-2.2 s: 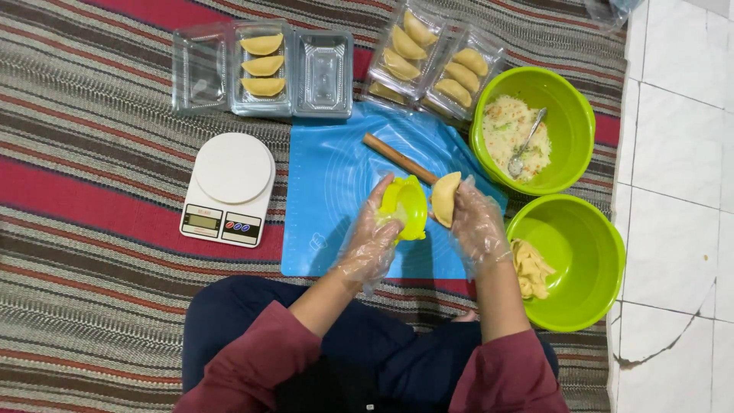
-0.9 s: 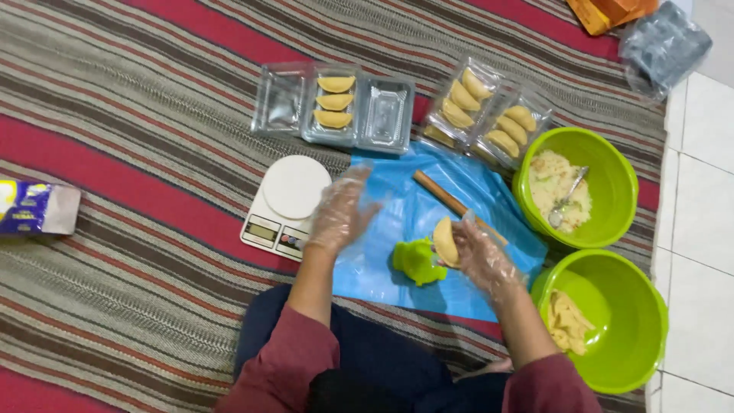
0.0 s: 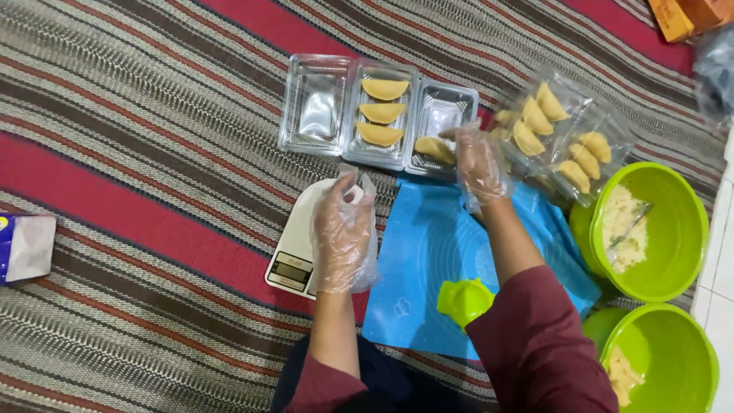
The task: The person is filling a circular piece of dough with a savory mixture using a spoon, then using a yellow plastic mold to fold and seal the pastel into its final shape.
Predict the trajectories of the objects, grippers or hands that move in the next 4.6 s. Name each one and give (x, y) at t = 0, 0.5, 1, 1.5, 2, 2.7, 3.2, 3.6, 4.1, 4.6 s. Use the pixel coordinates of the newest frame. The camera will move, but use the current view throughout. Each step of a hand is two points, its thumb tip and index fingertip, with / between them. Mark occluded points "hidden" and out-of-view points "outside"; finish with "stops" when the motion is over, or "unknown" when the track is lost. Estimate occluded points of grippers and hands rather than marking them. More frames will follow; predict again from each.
yellow-green plastic pastry mold: (466, 301) (466, 301) (466, 301) (466, 301) (464, 298) (465, 304) (471, 321) (463, 312) (470, 323) (470, 323)
blue silicone baking mat: (473, 264) (473, 264) (473, 264) (473, 264) (473, 264) (473, 264) (473, 264) (473, 264) (462, 249) (443, 251)
left hand: (374, 197)/(358, 176) (367, 198)/(351, 176) (369, 200)/(353, 177) (370, 191)/(357, 176) (370, 185)/(374, 180) (430, 320)/(437, 277) (413, 325)/(436, 297) (394, 336)/(420, 315) (380, 290)/(382, 283) (351, 296)/(350, 300)
right hand: (457, 131)/(440, 135) (420, 155)/(432, 145) (423, 149)/(428, 143) (461, 189)/(460, 182) (440, 336)/(468, 293) (437, 323)/(455, 295) (443, 337)/(453, 308) (461, 332)/(456, 301) (483, 346)/(492, 331) (476, 339)/(473, 342)

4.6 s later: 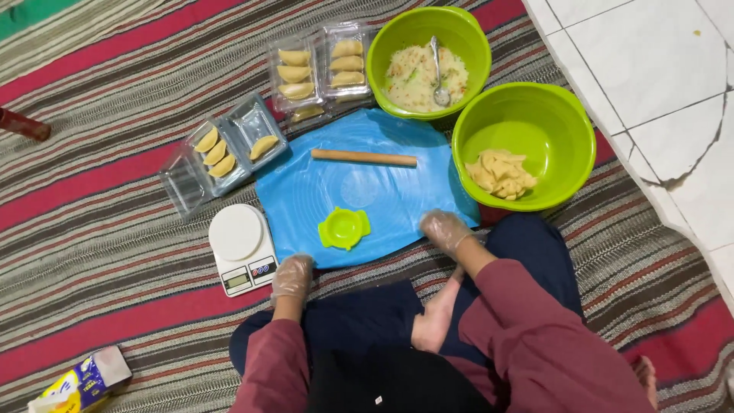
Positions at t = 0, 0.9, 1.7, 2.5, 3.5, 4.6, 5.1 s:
yellow-green plastic pastry mold: (344, 228) (326, 208) (310, 210) stops
blue silicone baking mat: (360, 189) (350, 201) stops
pale yellow dough: (500, 173) (482, 170) (476, 173) (490, 172) (480, 157) (476, 154) (477, 165)
left hand: (307, 267)/(310, 270) (340, 225)/(319, 206) (395, 207)/(379, 189) stops
right hand: (429, 226)/(430, 230) (479, 168)/(497, 153) (471, 160)/(489, 152) (482, 179)/(499, 142) (464, 161)/(471, 137) (472, 126)/(493, 119) (455, 157)/(471, 146)

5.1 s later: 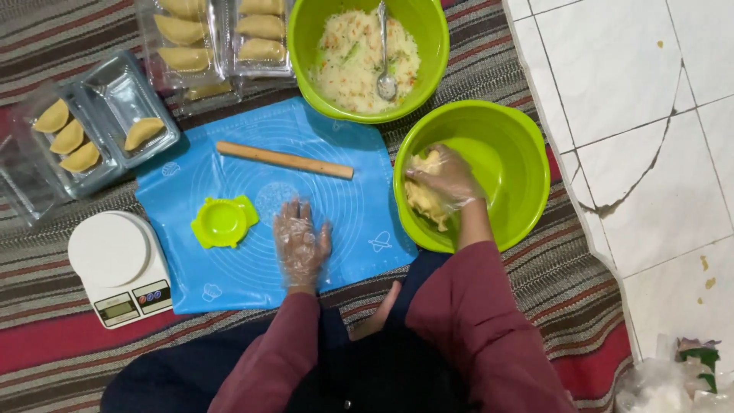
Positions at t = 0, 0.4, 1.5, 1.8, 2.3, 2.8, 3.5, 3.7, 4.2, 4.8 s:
pale yellow dough: (428, 189) (433, 191) (427, 194) (429, 188) (435, 178) (428, 187) (436, 185) (428, 185) (427, 169) (426, 156)
right hand: (403, 176)/(423, 158) (422, 170)/(434, 171) (416, 193)/(434, 184) (411, 172)/(435, 168) (417, 160)/(436, 151) (409, 201)/(420, 166) (445, 193)/(462, 190) (413, 196)/(437, 172) (404, 172)/(423, 146) (404, 160)/(425, 134)

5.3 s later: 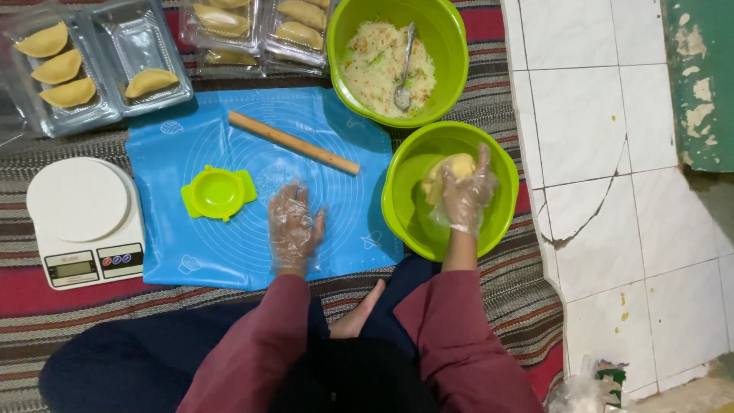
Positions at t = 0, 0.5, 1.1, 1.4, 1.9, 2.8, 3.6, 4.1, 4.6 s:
pale yellow dough: (448, 178) (427, 199) (410, 199) (408, 194) (404, 192) (418, 209) (406, 181) (406, 178) (414, 186)
right hand: (441, 170)/(480, 146) (438, 191)/(450, 198) (390, 213)/(432, 169) (387, 203)/(427, 163) (390, 188)/(407, 168) (413, 198)/(435, 170) (396, 184)/(401, 160) (398, 163)/(410, 165) (450, 157)/(436, 157)

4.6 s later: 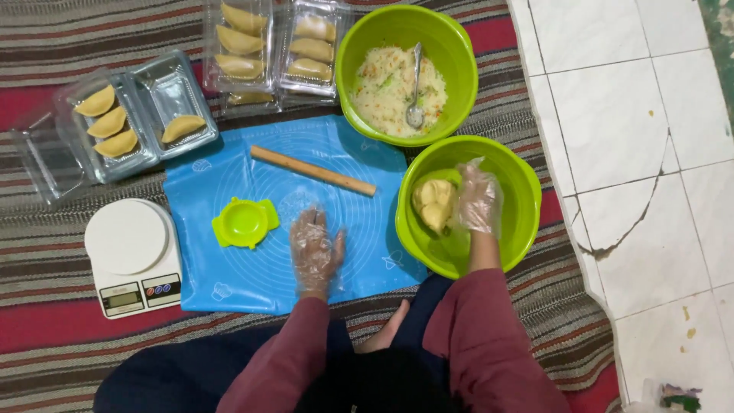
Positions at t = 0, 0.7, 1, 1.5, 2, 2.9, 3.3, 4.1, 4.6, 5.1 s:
pale yellow dough: (435, 204) (426, 210) (425, 204) (432, 215) (441, 226) (439, 220) (433, 211) (449, 214) (446, 223) (435, 230)
right hand: (470, 172)/(456, 173) (410, 221)/(414, 191) (406, 208)/(420, 184) (412, 188)/(430, 181) (432, 213)/(448, 191) (420, 228)/(439, 204) (415, 207)/(439, 185) (447, 206)/(461, 195) (441, 212)/(453, 197) (427, 230)/(428, 207)

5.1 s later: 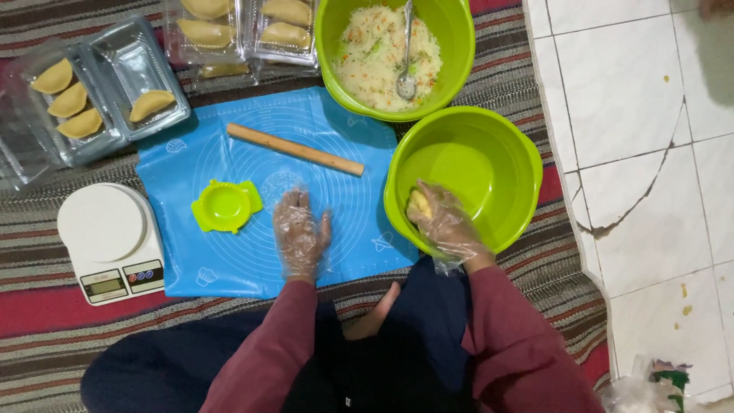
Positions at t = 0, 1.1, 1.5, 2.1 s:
left hand: (331, 212)/(307, 194) (429, 211)/(431, 188) (435, 210)/(436, 193) (431, 229)/(423, 191)
right hand: (414, 209)/(417, 185) (452, 196)/(445, 197) (438, 212)/(440, 209) (427, 208)/(425, 199)

